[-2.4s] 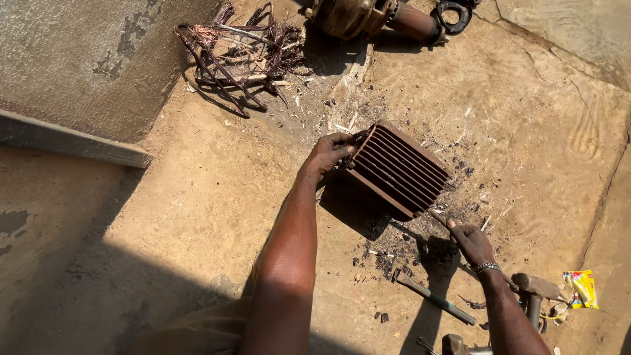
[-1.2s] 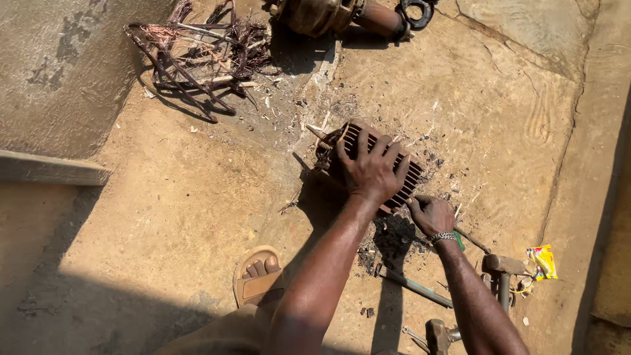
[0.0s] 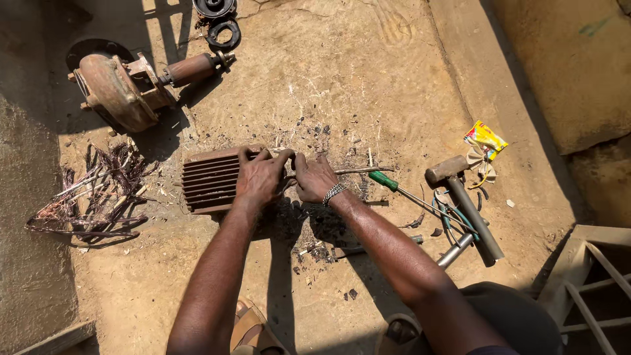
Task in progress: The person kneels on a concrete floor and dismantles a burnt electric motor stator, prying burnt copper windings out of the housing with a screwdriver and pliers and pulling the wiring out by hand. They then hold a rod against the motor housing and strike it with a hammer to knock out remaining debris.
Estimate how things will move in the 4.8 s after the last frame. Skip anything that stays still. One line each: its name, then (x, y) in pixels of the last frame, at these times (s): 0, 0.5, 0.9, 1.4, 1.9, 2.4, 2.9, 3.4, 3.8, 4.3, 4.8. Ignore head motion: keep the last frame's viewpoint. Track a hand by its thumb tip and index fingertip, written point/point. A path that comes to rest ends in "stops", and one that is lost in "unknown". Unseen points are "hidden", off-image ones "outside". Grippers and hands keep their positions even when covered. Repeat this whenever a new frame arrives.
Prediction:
finned rusty motor housing: (229, 180) (227, 176) (227, 181) (215, 187) (209, 187) (210, 187) (208, 188) (208, 186) (202, 185) stops
long twisted metal rod: (340, 172) (342, 167) (344, 173) (329, 184) (316, 179) (314, 178) (314, 186) (309, 183) (301, 173) stops
large club hammer with gray pipe handle: (465, 202) (465, 202) (465, 202) (475, 204) (428, 212) (420, 201) (503, 181) (512, 195) (418, 215) (404, 194) (415, 160)
left hand: (288, 185)/(288, 155) (280, 166)/(294, 155) (287, 171)/(290, 170) (271, 185)/(279, 178) (261, 182)/(265, 176) (257, 185)/(263, 182) (251, 190)/(259, 190) (253, 187)/(259, 183) (243, 180)/(246, 181) (248, 184)/(249, 185) (248, 187)/(244, 187)
right hand: (295, 184)/(297, 159) (311, 182)/(294, 151) (477, 192)/(490, 177) (459, 189)/(460, 190) (420, 200)/(404, 204) (404, 190)/(395, 195) (530, 169)/(514, 169) (529, 178)/(516, 181) (408, 214)/(399, 215) (382, 192)/(378, 192) (396, 155)/(399, 159)

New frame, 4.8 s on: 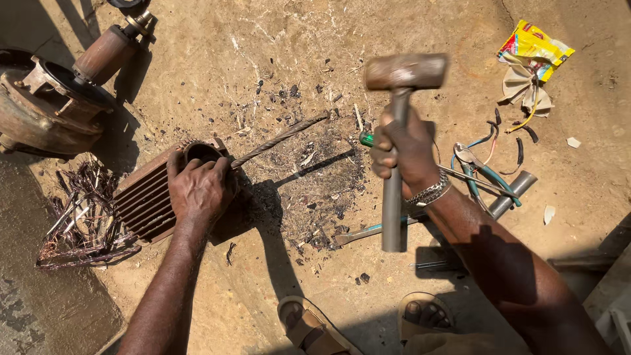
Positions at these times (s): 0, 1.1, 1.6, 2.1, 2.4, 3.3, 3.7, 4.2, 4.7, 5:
finned rusty motor housing: (168, 191) (163, 193) (162, 194) (159, 195) (155, 199) (156, 198) (153, 199) (148, 204) (142, 205) (143, 206)
long twisted metal rod: (279, 138) (272, 142) (271, 147) (268, 148) (260, 152) (266, 152) (268, 154) (263, 171) (252, 162) (252, 170)
large club hammer with gray pipe handle: (398, 138) (453, 108) (552, 127) (560, 138) (359, 177) (354, 174) (497, 153) (368, 202) (348, 207) (535, 164)
left hand: (223, 175)/(221, 174) (218, 175)/(217, 172) (215, 178)/(219, 177) (217, 176)/(215, 177) (215, 181)/(210, 182) (212, 176)/(225, 164) (227, 180)/(221, 171) (216, 181)/(218, 181) (207, 190)/(208, 188) (210, 193)/(202, 189)
right hand: (385, 108)/(393, 111) (458, 77)/(463, 80) (585, 51)/(564, 54) (542, 115)/(534, 104) (336, 158)/(341, 156) (348, 163)/(346, 156) (482, 131)/(476, 129) (355, 200)/(347, 191) (336, 193)/(336, 187) (514, 145)/(509, 133)

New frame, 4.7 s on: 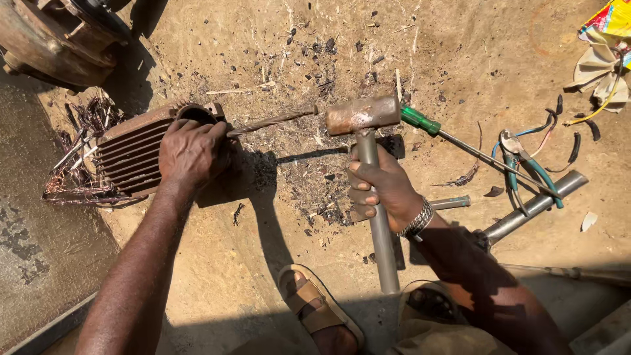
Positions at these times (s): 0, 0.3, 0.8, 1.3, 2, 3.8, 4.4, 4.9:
finned rusty motor housing: (153, 151) (153, 151) (148, 153) (157, 147) (157, 147) (144, 150) (136, 151) (134, 152)
long twisted metal rod: (271, 121) (270, 130) (266, 141) (284, 122) (287, 122) (269, 131) (251, 129) (244, 132)
large club hammer with gray pipe handle: (373, 182) (595, 164) (398, 181) (532, 78) (578, 157) (433, 181) (400, 191) (316, 180)
left hand: (221, 145)/(222, 143) (225, 148)/(216, 143) (211, 152)/(214, 145) (223, 130)/(240, 122) (220, 133)/(234, 127) (212, 140)/(219, 136) (196, 137)/(204, 135) (198, 139)/(211, 134)
right hand: (362, 166)/(362, 159) (574, 140)/(570, 126) (383, 178)/(383, 168) (514, 49)/(522, 43) (590, 124)/(578, 133) (437, 183)/(434, 169) (396, 184)/(396, 173) (307, 176)/(309, 166)

